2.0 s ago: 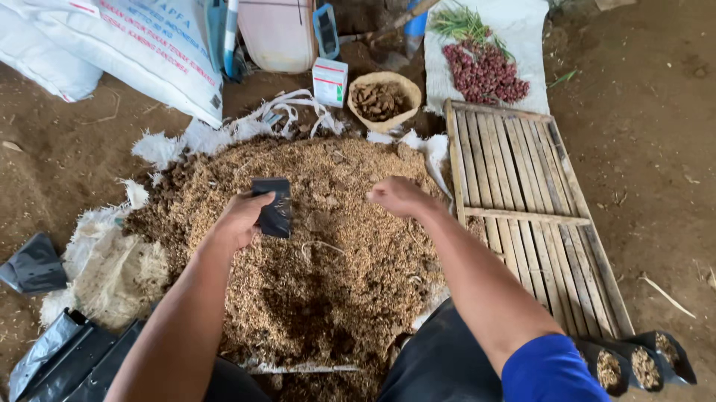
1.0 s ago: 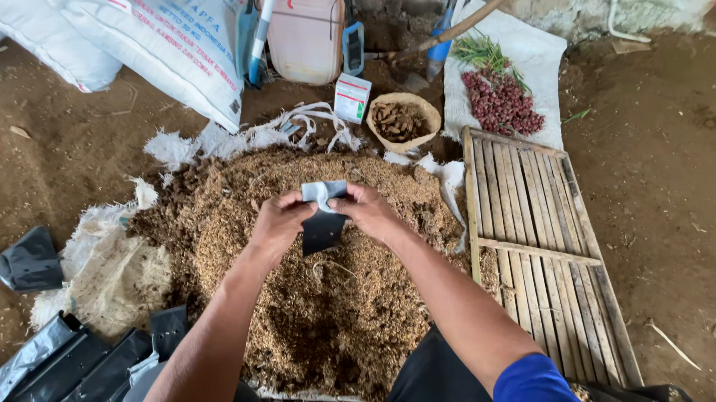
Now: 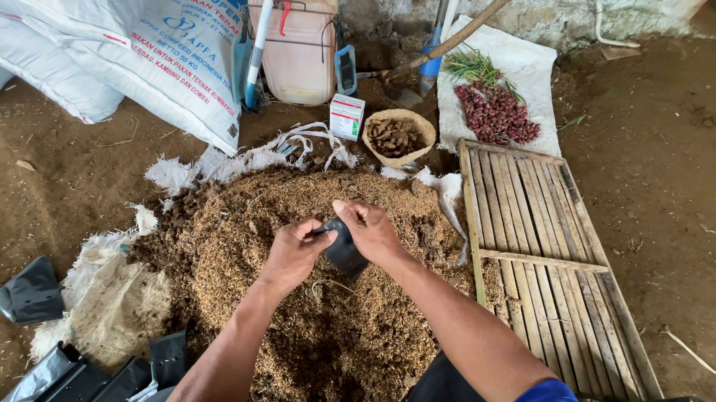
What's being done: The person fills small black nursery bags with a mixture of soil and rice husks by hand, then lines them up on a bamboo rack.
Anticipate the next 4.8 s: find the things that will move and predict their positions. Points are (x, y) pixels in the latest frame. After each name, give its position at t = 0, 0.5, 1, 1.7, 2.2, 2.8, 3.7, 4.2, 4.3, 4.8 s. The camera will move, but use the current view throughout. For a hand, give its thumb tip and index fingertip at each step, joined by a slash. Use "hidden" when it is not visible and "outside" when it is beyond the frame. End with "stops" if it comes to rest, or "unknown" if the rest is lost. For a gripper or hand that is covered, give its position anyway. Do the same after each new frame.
small black nursery bag: (342, 248) (331, 236) (337, 239) (329, 231) (330, 238) (332, 234) (325, 227) (334, 222) (335, 218) (322, 237)
left hand: (334, 236)/(331, 244) (323, 230)/(325, 230) (331, 235)/(329, 225) (326, 218)/(327, 222) (329, 226)/(330, 227) (325, 233)/(331, 230) (321, 234)/(329, 231) (323, 243)/(327, 240) (317, 240)/(320, 236) (308, 245)/(305, 232)
right hand: (336, 212)/(338, 228) (328, 219)/(332, 228) (338, 223)/(339, 227) (339, 218)/(336, 219) (336, 229)/(333, 220) (336, 231)/(332, 227) (332, 234)/(336, 225) (352, 231)/(347, 225) (352, 232)/(344, 225) (343, 236)/(341, 233)

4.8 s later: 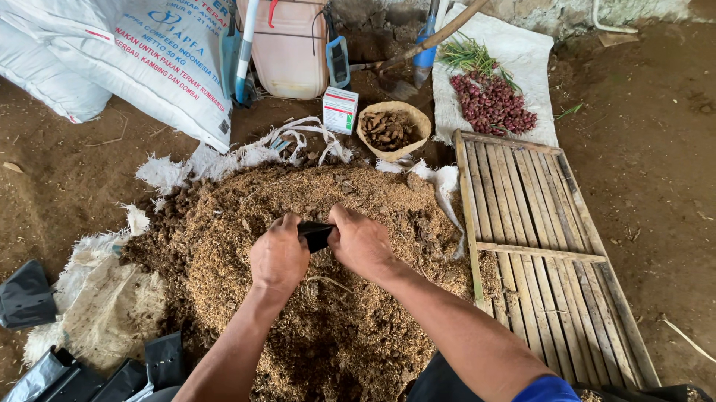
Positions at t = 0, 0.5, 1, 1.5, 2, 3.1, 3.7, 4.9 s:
small black nursery bag: (315, 234) (312, 233) (312, 224) (324, 221) (314, 231) (271, 269) (290, 265) (276, 273)
flat brown soil clod: hidden hidden hidden hidden hidden (322, 258) (297, 242) hidden
left hand: (301, 242)/(297, 229) (294, 239)/(290, 237) (310, 245)/(305, 236) (317, 251)/(311, 245) (287, 243)/(281, 241) (238, 268)/(238, 268) (260, 261)/(264, 261) (249, 263)/(252, 267)
right hand: (337, 233)/(334, 230) (337, 228)/(321, 217) (324, 244)/(314, 240) (324, 259)/(337, 252) (313, 263)/(328, 266) (326, 266)/(331, 253) (301, 251)/(296, 245) (324, 292)/(330, 263)

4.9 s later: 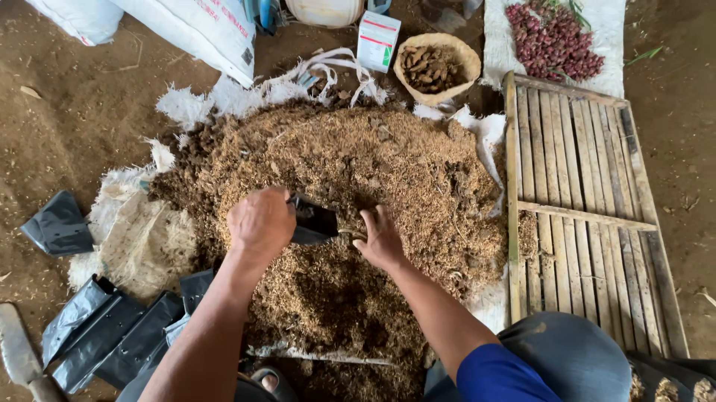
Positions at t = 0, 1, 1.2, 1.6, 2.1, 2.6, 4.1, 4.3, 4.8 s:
small black nursery bag: (312, 221) (315, 219) (314, 220) (316, 220) (312, 220) (320, 233) (323, 239) (329, 243) (334, 248)
pale dry plant strip: (349, 232) (347, 249) (347, 244) (347, 198) (319, 204) (325, 220) (358, 244) (361, 253) hidden
handful of soil and rice husks: hidden hidden hidden hidden hidden hidden (385, 236) (400, 199) (344, 213)
left hand: (285, 209)/(286, 213) (287, 206)/(289, 205) (287, 208)/(286, 206) (291, 208)/(288, 209) (295, 203)/(293, 207) (302, 216)/(303, 219) (307, 214)/(306, 217) (312, 218)/(311, 222) (320, 218)/(320, 222)
right hand: (356, 241)/(363, 213) (350, 245)/(351, 241) (355, 242)/(352, 247) (362, 176)/(359, 176) (327, 212)/(324, 212) (332, 221)/(337, 228) (376, 237)/(386, 225) (387, 203)/(399, 190) (343, 238)/(345, 203)

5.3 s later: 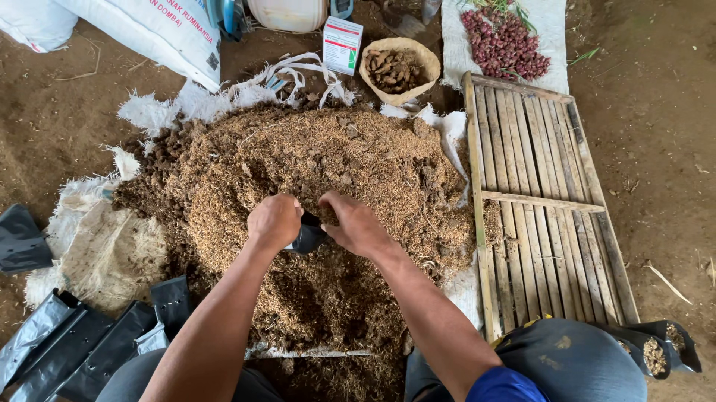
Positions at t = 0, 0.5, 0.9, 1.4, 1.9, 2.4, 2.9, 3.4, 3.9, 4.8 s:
handful of soil and rice husks: (324, 212) (332, 212) (327, 217) (340, 209) hidden hidden hidden hidden hidden hidden
left hand: (296, 212)/(299, 221) (301, 213)/(306, 222) (305, 216)/(309, 223) (310, 217)/(314, 224) (309, 212)/(313, 220) (304, 213)/(310, 216) (307, 211)/(311, 213) (304, 210)/(309, 211) (305, 215)/(309, 218) (285, 242)/(288, 243)
right hand: (327, 228)/(321, 205) (325, 227)/(329, 206) (321, 233)/(318, 209) (347, 185)/(339, 197) (339, 214)/(333, 187) (334, 216)/(332, 217) (338, 201)/(331, 195) (332, 223)/(332, 221) (330, 228)/(332, 226) (342, 220)/(343, 223)

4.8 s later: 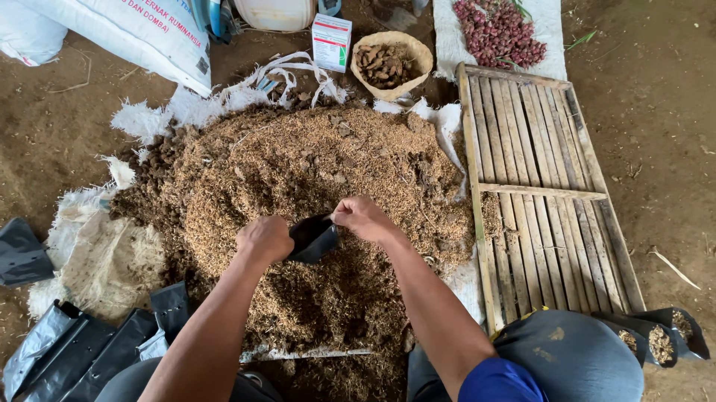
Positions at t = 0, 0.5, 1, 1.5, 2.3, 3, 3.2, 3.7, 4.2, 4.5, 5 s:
small black nursery bag: (312, 239) (322, 249) (321, 251) (324, 250) (323, 256) (322, 252) (324, 252) (308, 254) (309, 255) (314, 252) (319, 253)
left hand: (280, 244)/(283, 245) (308, 237)/(304, 223) (311, 244)/(306, 252) (309, 242)/(303, 246) (303, 242)/(300, 249) (301, 242)/(295, 247) (300, 242)/(296, 246) (280, 244)/(276, 249) (284, 241)/(280, 244) (287, 238)/(291, 232) (303, 241)/(309, 243)
right hand: (335, 220)/(337, 223) (327, 232)/(327, 235) (330, 228)/(331, 232) (336, 231)/(336, 229) (315, 230)/(318, 234) (343, 238)/(320, 236) (343, 237)/(329, 239) (336, 275)/(347, 249) (336, 311)/(340, 288) (345, 311)/(342, 293) (348, 222)/(352, 218)

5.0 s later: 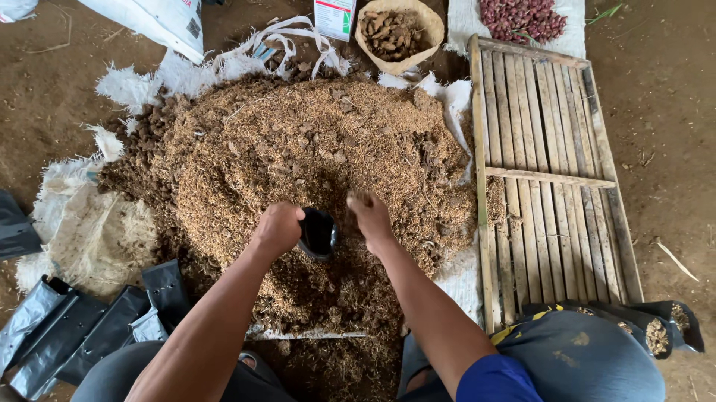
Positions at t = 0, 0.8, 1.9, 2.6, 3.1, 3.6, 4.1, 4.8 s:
right hand: (348, 203)/(352, 199) (317, 206)/(308, 181) (410, 318)/(380, 275) (399, 315)/(406, 310) (389, 286)/(394, 276) (402, 253)/(410, 230) (355, 257)/(359, 247) (330, 202)/(328, 191)

